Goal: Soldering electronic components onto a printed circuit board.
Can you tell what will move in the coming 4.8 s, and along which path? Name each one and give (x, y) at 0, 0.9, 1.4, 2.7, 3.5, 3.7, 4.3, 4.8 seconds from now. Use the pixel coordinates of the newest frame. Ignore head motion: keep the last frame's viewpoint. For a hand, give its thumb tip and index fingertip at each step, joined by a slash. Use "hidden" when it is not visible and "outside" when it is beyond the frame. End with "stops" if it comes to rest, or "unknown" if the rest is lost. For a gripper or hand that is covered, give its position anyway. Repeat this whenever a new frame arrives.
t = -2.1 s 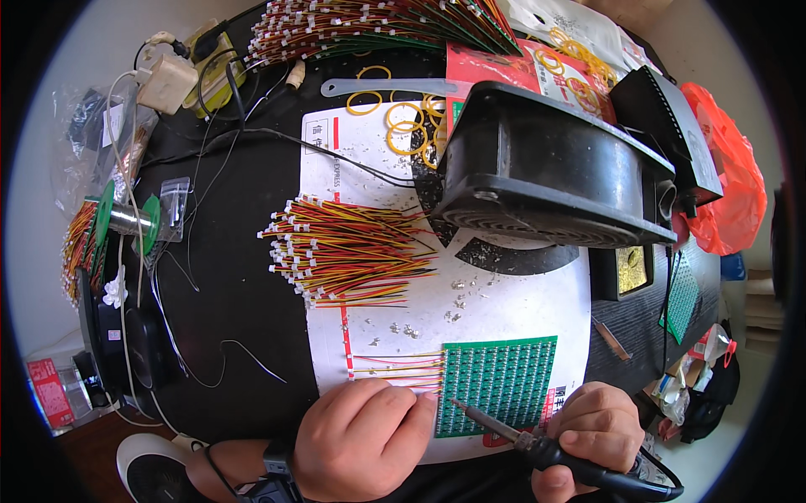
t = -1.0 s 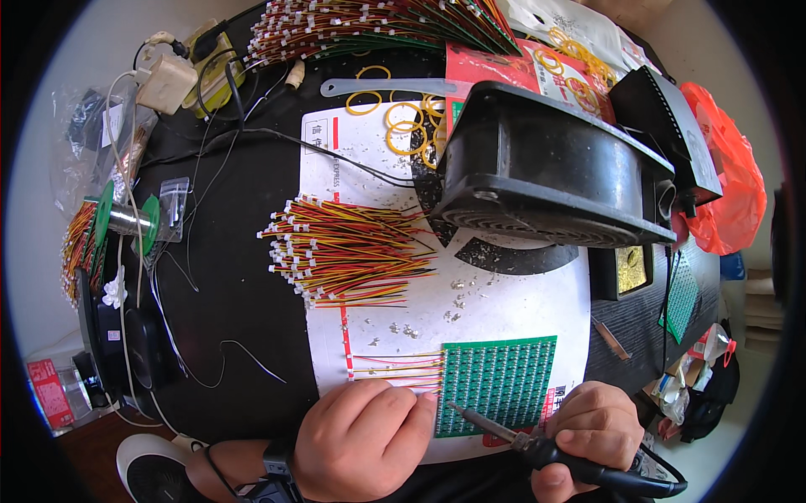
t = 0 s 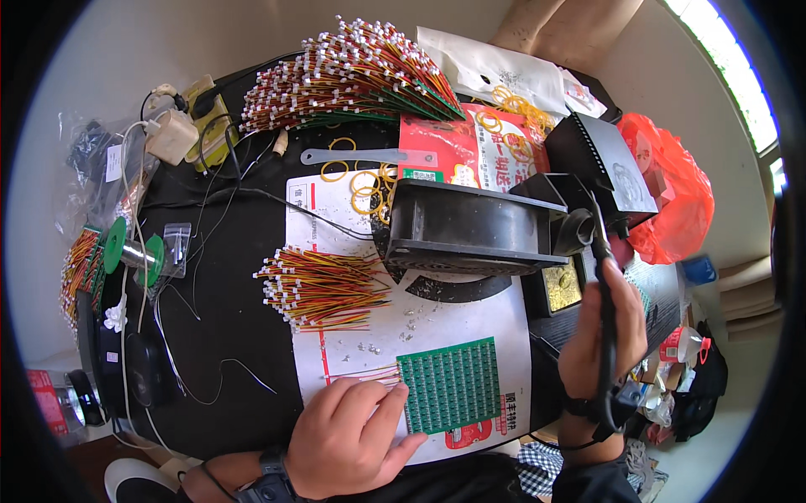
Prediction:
black-handled soldering iron: (607, 302) (558, 428) (545, 418) stops
left hand: (416, 436)/(408, 395) (301, 339)/(302, 332) (327, 347)/(328, 331) (323, 353)/(330, 317) (322, 353)/(332, 323) (327, 356)/(337, 330) stops
right hand: (603, 298)/(619, 269) (537, 465)/(586, 406) (514, 447)/(567, 394) (506, 445)/(560, 394) (507, 447)/(561, 395) unknown

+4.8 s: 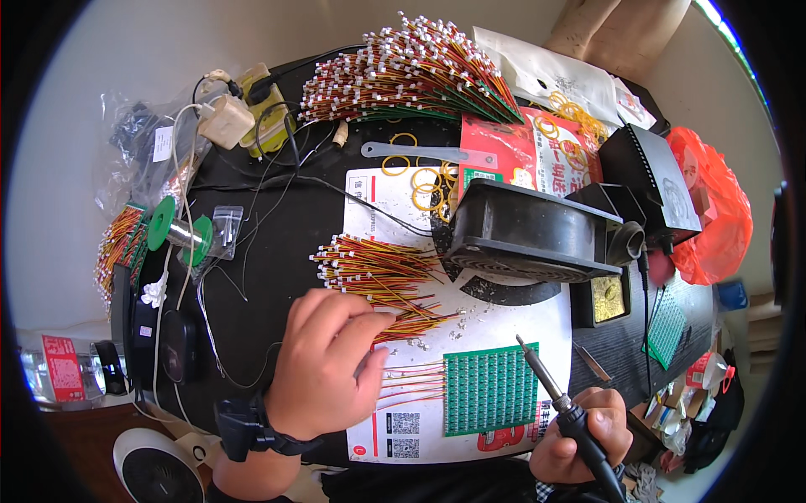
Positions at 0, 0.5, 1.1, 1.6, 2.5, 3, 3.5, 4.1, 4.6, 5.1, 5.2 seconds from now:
black-handled soldering iron: (573, 423) (575, 423) (576, 434) (578, 430) (561, 426) (548, 440) (529, 446) stops
thin wire lead with white plug: hidden hidden (372, 346) (367, 353) (434, 395) stops
left hand: (372, 346)/(388, 322) (369, 315)/(377, 306) (375, 359)/(380, 339) (387, 380)/(378, 356) (411, 400)/(429, 394) (420, 420)/(441, 406) stops
right hand: (542, 448)/(597, 404) (542, 448)/(599, 404) (547, 467)/(595, 410) (557, 473)/(598, 412) (537, 447)/(577, 407) (522, 464)/(541, 428) (494, 457)/(522, 431) (483, 450)/(507, 427) (487, 455)/(509, 433) stops

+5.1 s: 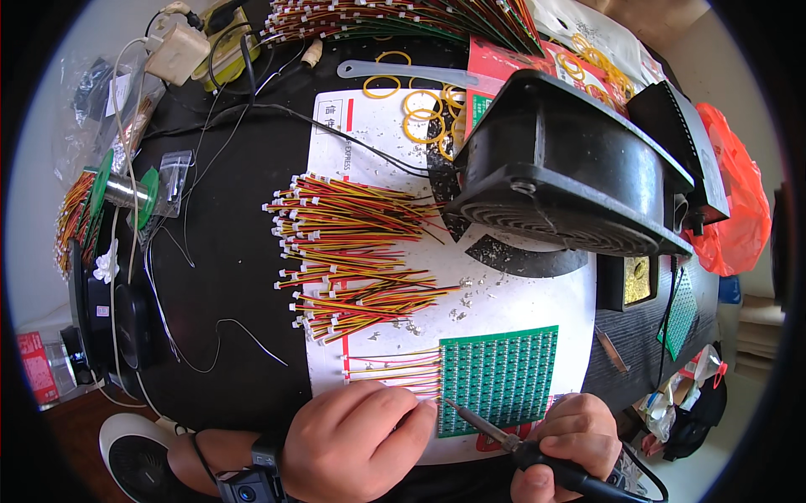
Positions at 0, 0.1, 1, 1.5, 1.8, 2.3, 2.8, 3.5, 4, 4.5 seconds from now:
black-handled soldering iron: (542, 462) (539, 459) (530, 451) (545, 460) (541, 460) (536, 458) (535, 457) (553, 458) stops
thin wire lead with white plug: hidden hidden hidden hidden hidden hidden hidden hidden (352, 322) (387, 396)
left hand: (410, 418)/(433, 403) (409, 418)/(432, 403) (406, 419)/(432, 400) (412, 419)/(437, 405) (411, 420)/(434, 406) (411, 418)/(434, 405) (410, 420)/(435, 405) (380, 402)/(404, 395) (323, 348)/(321, 343) (328, 384)/(352, 369)
right hand: (499, 471)/(526, 443) (496, 468)/(523, 441) (500, 467)/(529, 437) (502, 466)/(532, 438) (498, 465)/(526, 439) (494, 460)/(522, 434) (493, 458)/(522, 434) (521, 466)/(540, 438) (540, 457)/(564, 431) (542, 459)/(565, 432)

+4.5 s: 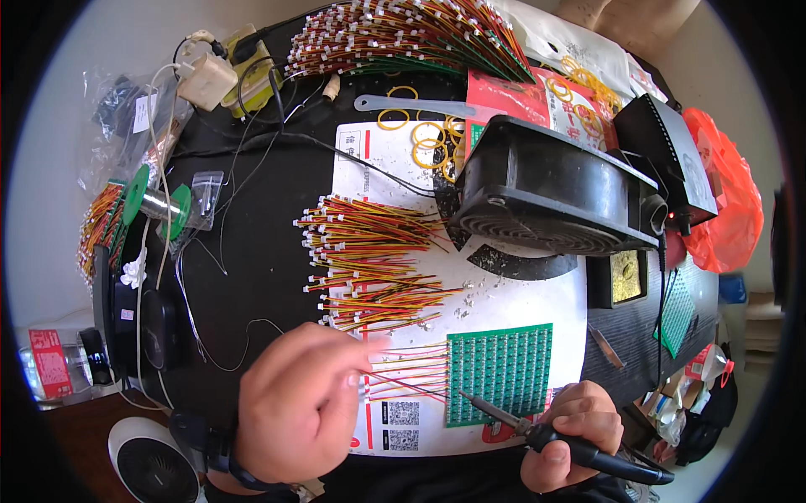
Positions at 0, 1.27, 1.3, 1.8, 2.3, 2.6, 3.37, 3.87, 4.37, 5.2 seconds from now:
black-handled soldering iron: (555, 441) (543, 447) (544, 447) (535, 444) (539, 446) (542, 448) (544, 448) (545, 448) (538, 448) (532, 446)
thin wire lead with white plug: (401, 384) (436, 398) stops
left hand: (348, 374)/(371, 358) (428, 407)/(442, 398) (429, 407)/(443, 398) (421, 411)/(445, 397) (422, 412)/(447, 397) (417, 414)/(443, 398) stops
right hand: (539, 441)/(561, 419) (510, 446)/(543, 424) (510, 446)/(543, 425) (499, 442)/(521, 424) stops

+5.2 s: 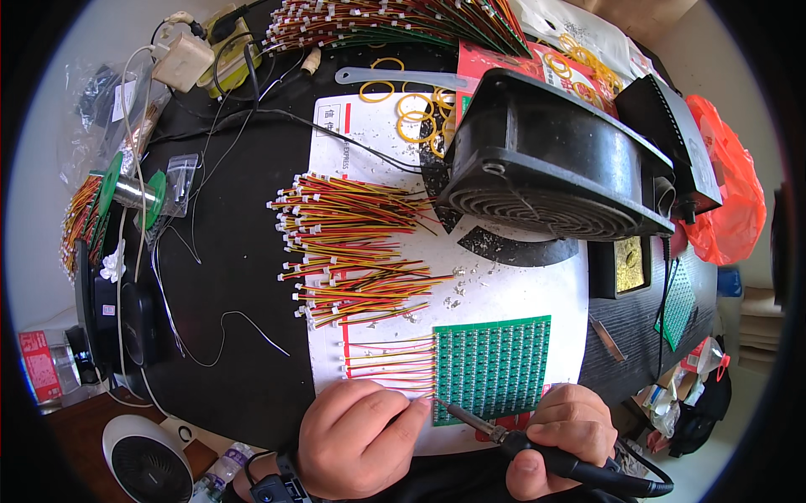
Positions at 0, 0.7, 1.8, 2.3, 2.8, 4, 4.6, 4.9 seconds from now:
black-handled soldering iron: (530, 450) (545, 453) (639, 377) hidden hidden (610, 442) (601, 453) (595, 451)
white round pedestal fan: (149, 462) (149, 462) (149, 462) (152, 463) (172, 457) stops
thin wire lead with white plug: (423, 396) (425, 396) (403, 398) stops
thin wire lead with white plug: hidden hidden hidden hidden hidden hidden (316, 316) (294, 316)
left hand: (407, 413)/(432, 403) (407, 415)/(432, 402) (225, 421)/(219, 422) (196, 405)/(201, 408) (217, 394)/(219, 391) (285, 460)/(283, 459) (296, 306)/(305, 291) (270, 317)/(279, 302)
right hand: (489, 452)/(514, 429) (512, 457)/(540, 429) (666, 395)/(659, 362) unknown

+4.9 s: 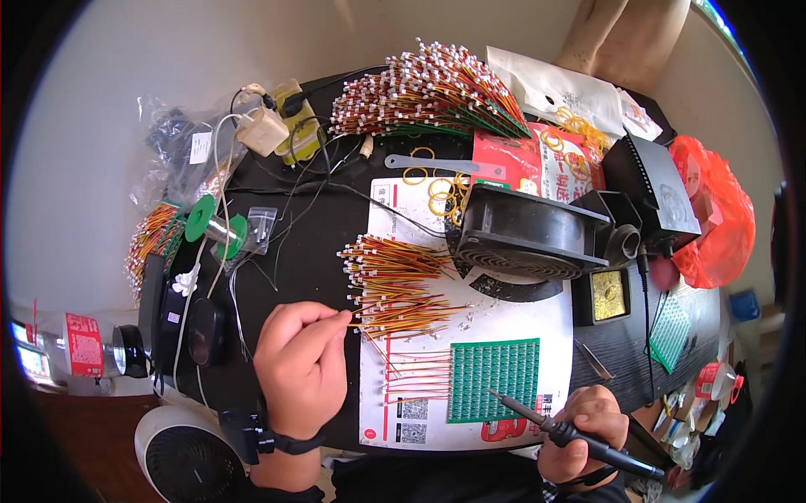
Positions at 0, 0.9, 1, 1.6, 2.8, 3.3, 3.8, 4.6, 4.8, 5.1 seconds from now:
black-handled soldering iron: (570, 436) (544, 434) (539, 439) (538, 435) (521, 434) (519, 433) (523, 434) stops
thin wire lead with white plug: (356, 327) (407, 431) (420, 434) (450, 415) (443, 404) stops
left hand: (338, 327)/(347, 316) (414, 409)/(423, 409) (418, 414)/(429, 412) (429, 418)/(442, 406) stops
right hand: (565, 446)/(582, 416) (523, 438)/(545, 416) (516, 441)/(540, 418) (510, 438)/(537, 417) (491, 439)/(518, 419) (488, 437)/(506, 418) (493, 439)/(513, 417) stops

